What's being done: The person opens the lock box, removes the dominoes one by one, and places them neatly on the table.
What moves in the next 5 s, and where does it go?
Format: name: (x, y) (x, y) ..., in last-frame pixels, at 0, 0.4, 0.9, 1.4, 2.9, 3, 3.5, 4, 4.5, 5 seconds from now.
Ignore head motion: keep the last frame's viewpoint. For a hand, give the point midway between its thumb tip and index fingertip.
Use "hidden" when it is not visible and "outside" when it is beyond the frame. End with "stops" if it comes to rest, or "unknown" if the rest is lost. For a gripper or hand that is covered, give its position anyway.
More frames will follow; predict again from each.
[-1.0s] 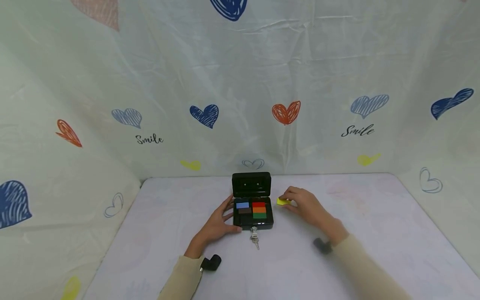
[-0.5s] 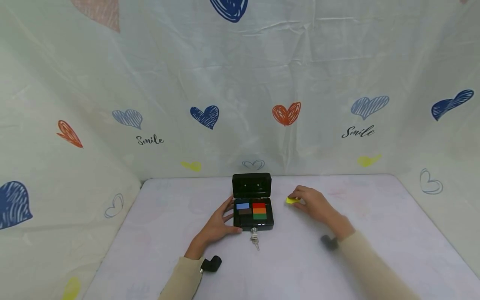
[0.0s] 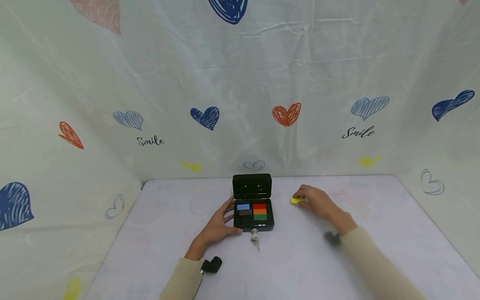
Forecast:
right hand: (295, 204) (293, 204) (291, 204) (289, 203) (254, 220) (254, 221) stops

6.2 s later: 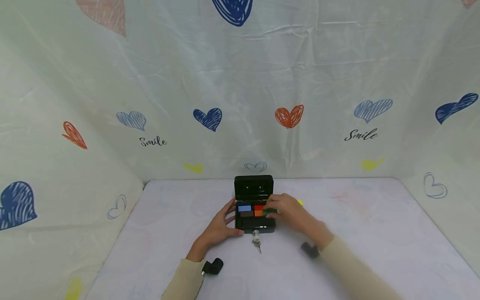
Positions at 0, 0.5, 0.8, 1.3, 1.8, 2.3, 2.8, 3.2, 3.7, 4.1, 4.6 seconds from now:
green domino: (270, 212) (281, 207) (289, 207) (295, 207) stops
right hand: (264, 217) (277, 212) (283, 212) (291, 212) (294, 213) (293, 213) (292, 213) (292, 213) (290, 212) (282, 212) (269, 213)

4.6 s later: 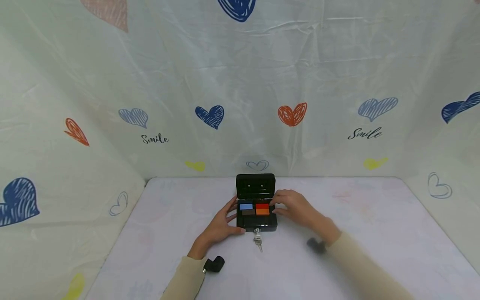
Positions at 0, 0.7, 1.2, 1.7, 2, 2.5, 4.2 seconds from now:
right hand: (271, 212) (250, 216) (247, 217) stops

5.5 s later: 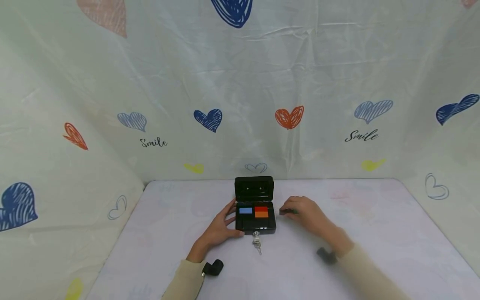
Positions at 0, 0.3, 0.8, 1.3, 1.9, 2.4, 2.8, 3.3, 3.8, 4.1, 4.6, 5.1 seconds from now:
brown domino: (288, 212) (295, 212) (301, 215) stops
right hand: (282, 216) (290, 218) (297, 220) (296, 222) (296, 222) (295, 221) (294, 221) (289, 218) (277, 217) (268, 218) (258, 219) (254, 219)

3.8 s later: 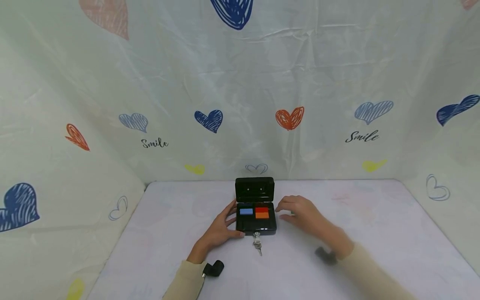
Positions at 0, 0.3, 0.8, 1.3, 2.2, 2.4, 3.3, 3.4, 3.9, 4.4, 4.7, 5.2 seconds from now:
right hand: (278, 217) (268, 219) (259, 219) (255, 220) (255, 220) (256, 220) (255, 222) (255, 222) (255, 222) (254, 223) (253, 222) (259, 219)

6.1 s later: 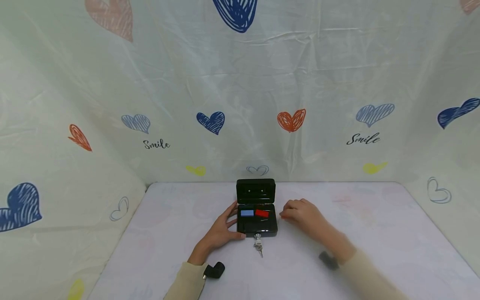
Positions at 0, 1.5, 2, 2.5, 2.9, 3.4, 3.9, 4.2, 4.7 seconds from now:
orange domino: (285, 216) (298, 226) (298, 227) hidden hidden hidden (303, 227) stops
right hand: (281, 219) (295, 231) (294, 231) (290, 223) (273, 221) (252, 221) (244, 220) stops

